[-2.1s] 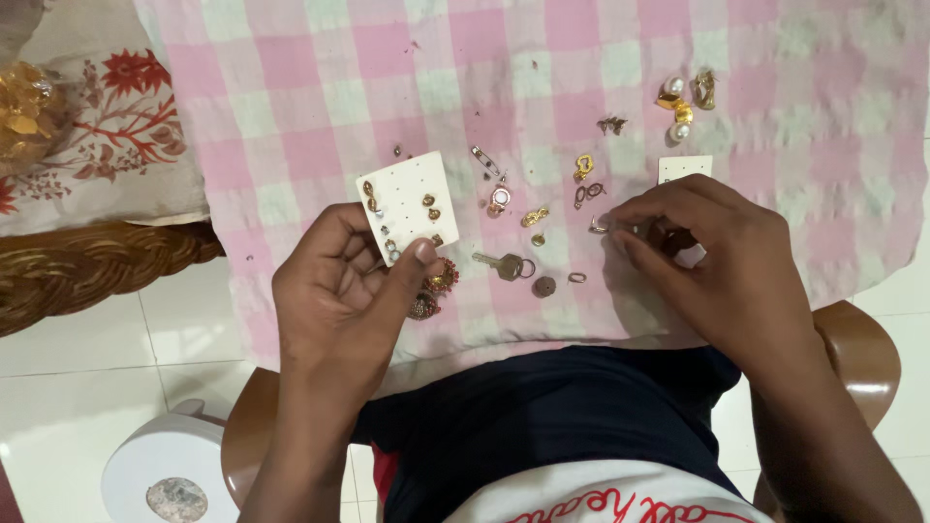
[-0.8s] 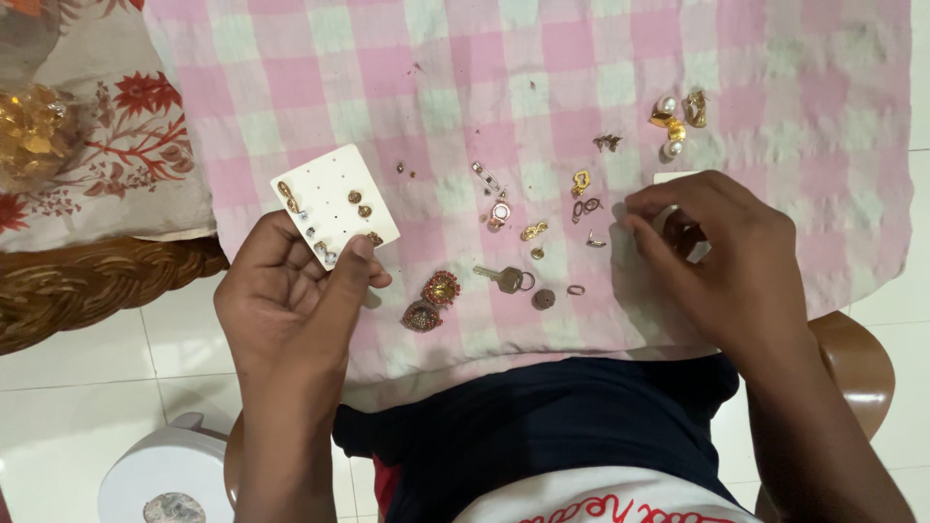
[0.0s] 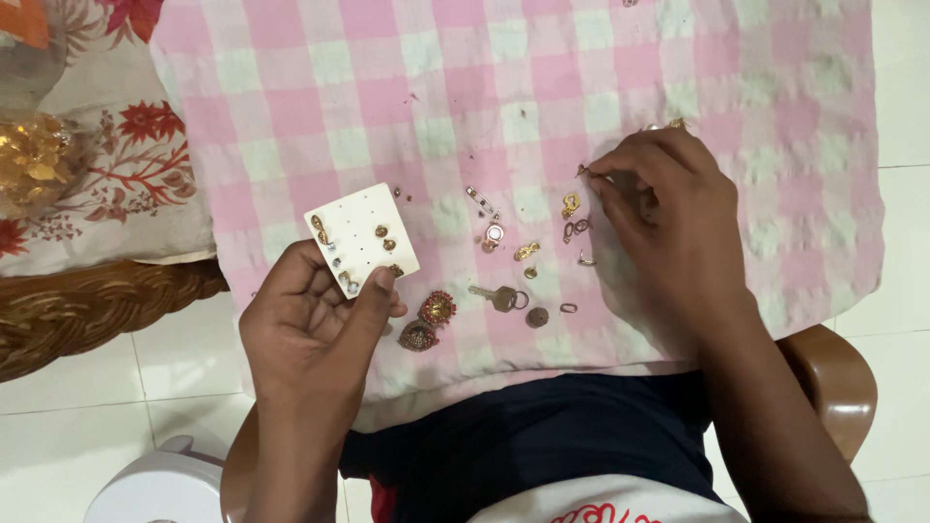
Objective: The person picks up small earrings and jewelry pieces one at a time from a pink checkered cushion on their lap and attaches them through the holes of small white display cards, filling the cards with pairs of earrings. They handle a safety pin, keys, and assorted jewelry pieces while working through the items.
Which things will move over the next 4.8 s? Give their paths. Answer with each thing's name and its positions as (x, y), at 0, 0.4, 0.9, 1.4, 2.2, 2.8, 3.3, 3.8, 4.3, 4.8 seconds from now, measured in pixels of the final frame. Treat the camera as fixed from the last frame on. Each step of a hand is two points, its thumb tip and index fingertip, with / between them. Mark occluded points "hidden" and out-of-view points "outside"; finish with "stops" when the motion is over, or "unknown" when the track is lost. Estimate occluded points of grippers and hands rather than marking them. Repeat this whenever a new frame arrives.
white display card with stud earrings: (362, 238) (383, 241) (433, 247) (428, 242) (415, 238) (415, 238) (415, 238) (422, 236) (442, 248) (453, 243)
small gold stud earring: (591, 173) (594, 225) (532, 268) (512, 294) (507, 311) (478, 379) (487, 334) (496, 292) (463, 261) (464, 276)
left hand: (385, 278)/(368, 251) (401, 278)/(390, 254) (442, 284)/(425, 250) (427, 273)/(400, 228) (486, 330)/(492, 305) (453, 407)/(445, 366) (382, 269)/(361, 253) (385, 262)/(385, 220) (409, 274)/(409, 261) (407, 273)/(404, 271)
right hand: (600, 191)/(600, 171) (602, 233)/(609, 214) (554, 283)/(542, 260) (535, 298)/(524, 284) (525, 310)/(519, 303) (502, 379)/(498, 377) (534, 336)/(517, 317) (520, 299)/(508, 282) (481, 272)/(476, 258) (483, 285)/(476, 276)

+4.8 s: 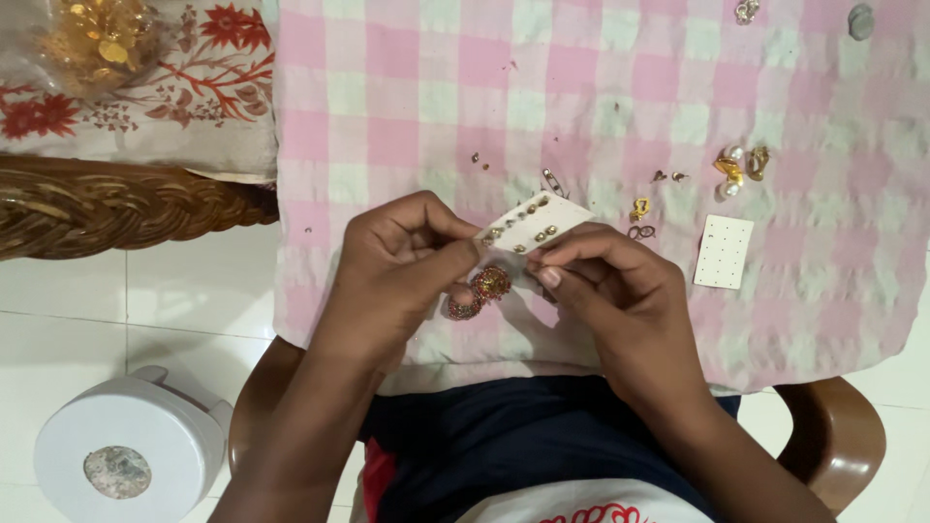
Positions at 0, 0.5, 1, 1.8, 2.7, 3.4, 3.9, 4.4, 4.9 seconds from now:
white display card with stud earrings: (535, 225) (552, 230) (556, 235) (583, 264) (639, 355) (634, 346) (620, 411) (589, 379) (467, 208)
small gold stud earring: (532, 261) (548, 268) (552, 268) (566, 300) (576, 339) (576, 336) hidden hidden hidden
left hand: (476, 247)/(474, 245) (490, 261)/(487, 259) (500, 275)/(497, 273) (523, 297)/(537, 281) (551, 343)/(527, 295) (553, 344)/(496, 323) (585, 400)/(559, 364) (560, 370)/(547, 348) (439, 203)/(433, 185)
right hand: (551, 273)/(547, 263) (566, 274)/(567, 256) (569, 270)/(579, 262) (587, 281)/(582, 234) (614, 353)/(623, 314) (611, 325)/(623, 308) (609, 406)/(634, 378) (619, 378)/(637, 329) (637, 323)/(659, 273)

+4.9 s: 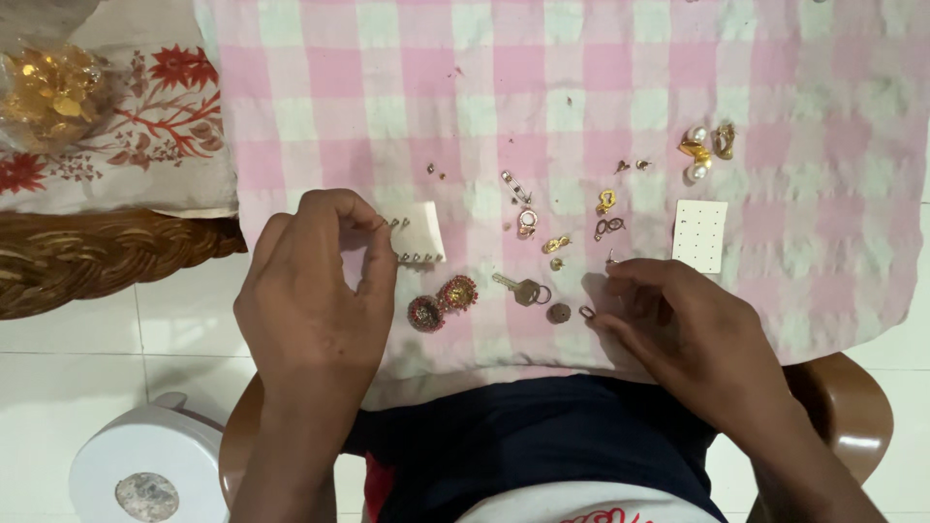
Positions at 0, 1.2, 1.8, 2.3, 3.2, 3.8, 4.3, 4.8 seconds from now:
white display card with stud earrings: (408, 232) (411, 218) (411, 218) (398, 226) (394, 267) (512, 276) (504, 290) (559, 270)
small gold stud earring: hidden hidden hidden hidden hidden (490, 291) (485, 310) (597, 249)
thin hooked metal earring: (612, 260) (612, 260) (604, 253) (612, 253) (618, 257) (560, 302) (614, 252) (612, 252)
left hand: (378, 231)/(363, 216) (416, 166)/(405, 166) (412, 171)/(409, 157) (384, 213)/(377, 198) (401, 271)/(396, 239) (521, 319)/(499, 346) (503, 327)/(483, 356) (508, 327)/(497, 330)
right hand: (606, 326)/(624, 272) (618, 279)/(632, 227) (608, 271)/(616, 241) (626, 266)/(624, 244) (629, 268)/(633, 242) (575, 319)/(576, 299) (634, 268)/(624, 241) (599, 304)/(592, 290)

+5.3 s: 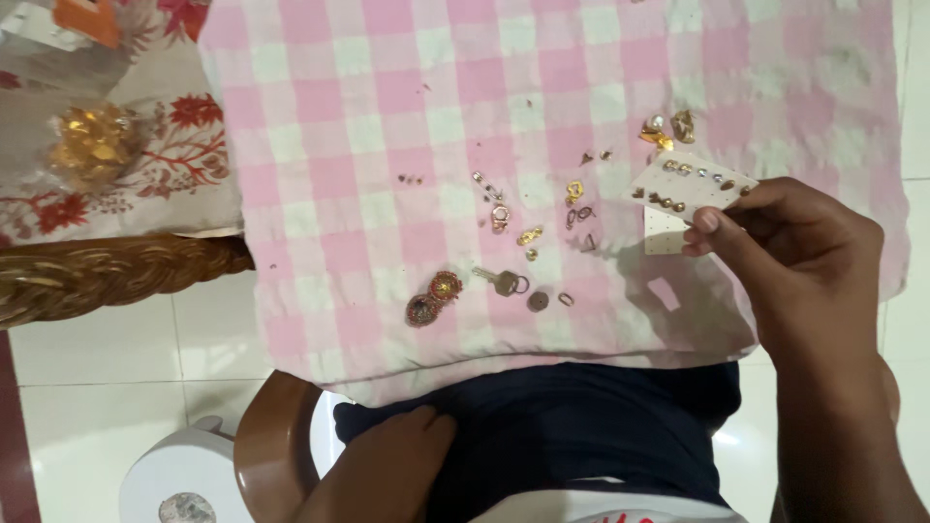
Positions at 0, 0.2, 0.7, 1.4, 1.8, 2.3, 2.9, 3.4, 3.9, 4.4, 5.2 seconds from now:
white display card with stud earrings: (693, 187) (685, 189) (689, 186) (699, 179) (710, 169) (699, 172) (708, 176) (526, 274) (446, 254) (391, 254) (392, 243)
small gold stud earring: (654, 198) (647, 199) (653, 197) (663, 190) (678, 182) (669, 183) (678, 189) hidden hidden hidden (384, 263)
small dark gold stud earring: (606, 154) (606, 154) (606, 154) (606, 154) (606, 154) (606, 154) (606, 154) (606, 154) (590, 171) (580, 198) (521, 317)
left hand: (428, 453)/(435, 418) (422, 499)/(426, 488) (404, 495)/(419, 476) (435, 436)/(434, 435) (412, 474)/(417, 461) (429, 469)/(429, 451) (424, 485)/(421, 460) (494, 343)/(477, 260) (435, 272)/(430, 242) (376, 273)/(365, 253) (510, 340)/(507, 311)
right hand: (703, 218)/(710, 215) (697, 221)/(705, 218) (701, 218)/(709, 216) (714, 215)/(723, 209) (724, 209)/(733, 204) (720, 211)/(729, 203) (731, 220)/(737, 211) (572, 297)/(568, 277) (597, 188)/(594, 171) (593, 210)/(591, 185) (535, 345)/(543, 312)

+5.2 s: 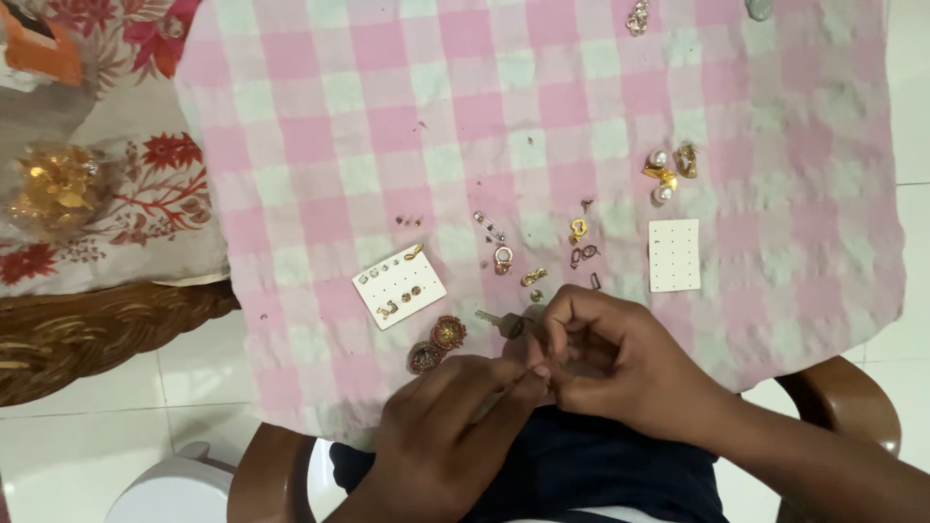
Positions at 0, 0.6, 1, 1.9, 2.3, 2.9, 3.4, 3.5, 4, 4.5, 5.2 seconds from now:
white display card with stud earrings: (400, 285) (400, 285) (400, 285) (400, 285) (400, 285) (402, 299) (460, 317) (471, 324) (487, 329) (498, 339) (459, 372)
small dark gold stud earring: (543, 370) (543, 385) (534, 398) (527, 373) (528, 345) (528, 340) (517, 337) (517, 332) (513, 334) (518, 340) hidden
left hand: (534, 398)/(533, 373) (532, 402)/(526, 386) (529, 413)/(516, 385) (511, 387)/(513, 366) (379, 301)/(361, 249) (392, 306)/(381, 284) (452, 332)/(450, 298) (461, 334)/(461, 302) (477, 345)/(474, 314) (494, 358)/(484, 319) (488, 368)/(468, 355)
right hand: (554, 388)/(562, 357) (550, 400)/(583, 373) (560, 412)/(600, 385) (546, 384)/(537, 359) (549, 354)/(535, 337) (546, 346)/(537, 331) (538, 353)/(528, 337) (537, 344)/(528, 328) (538, 345)/(525, 326) (539, 339)/(552, 329) (593, 287)/(597, 252)

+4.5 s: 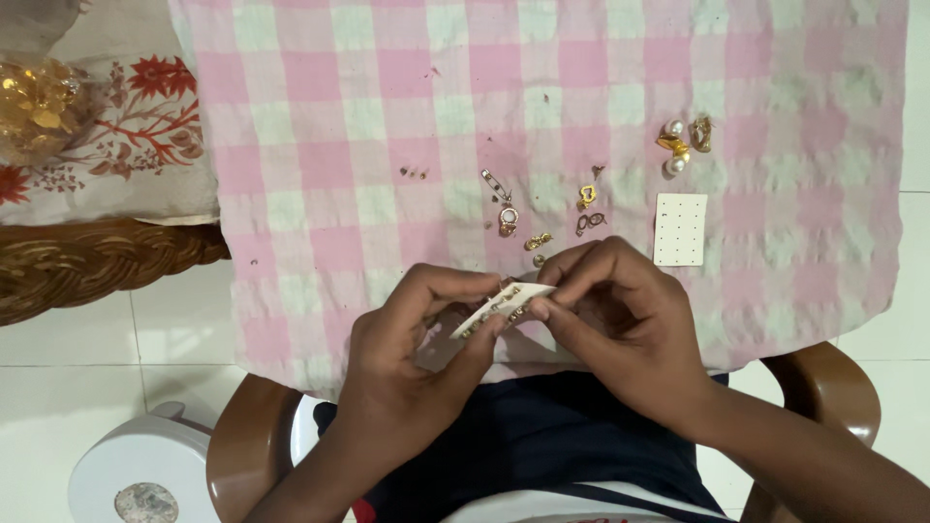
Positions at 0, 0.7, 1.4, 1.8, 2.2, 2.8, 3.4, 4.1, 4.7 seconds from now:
white display card with stud earrings: (503, 307) (461, 337) (447, 329) (520, 378) (528, 387) (529, 382) (528, 384) (514, 311) (496, 297)
small dark gold stud earring: (597, 171) (597, 171) (597, 171) (597, 171) (597, 171) (597, 171) (597, 171) (595, 158) (537, 313)
left hand: (502, 323)/(495, 282) (493, 334)/(475, 318) (482, 325)/(474, 306) (507, 377)/(524, 373) (527, 393)/(534, 384) (530, 389)/(560, 374) (526, 387)/(549, 356) (522, 327)/(515, 293) (512, 350)/(526, 330)
right hand: (546, 308)/(561, 298) (605, 257)/(613, 222) (581, 295)/(585, 254) (585, 363)/(600, 338) (566, 365)/(583, 342) (559, 381)/(572, 355) (546, 382)/(554, 361) (606, 181)/(605, 139) (551, 331)/(572, 304)

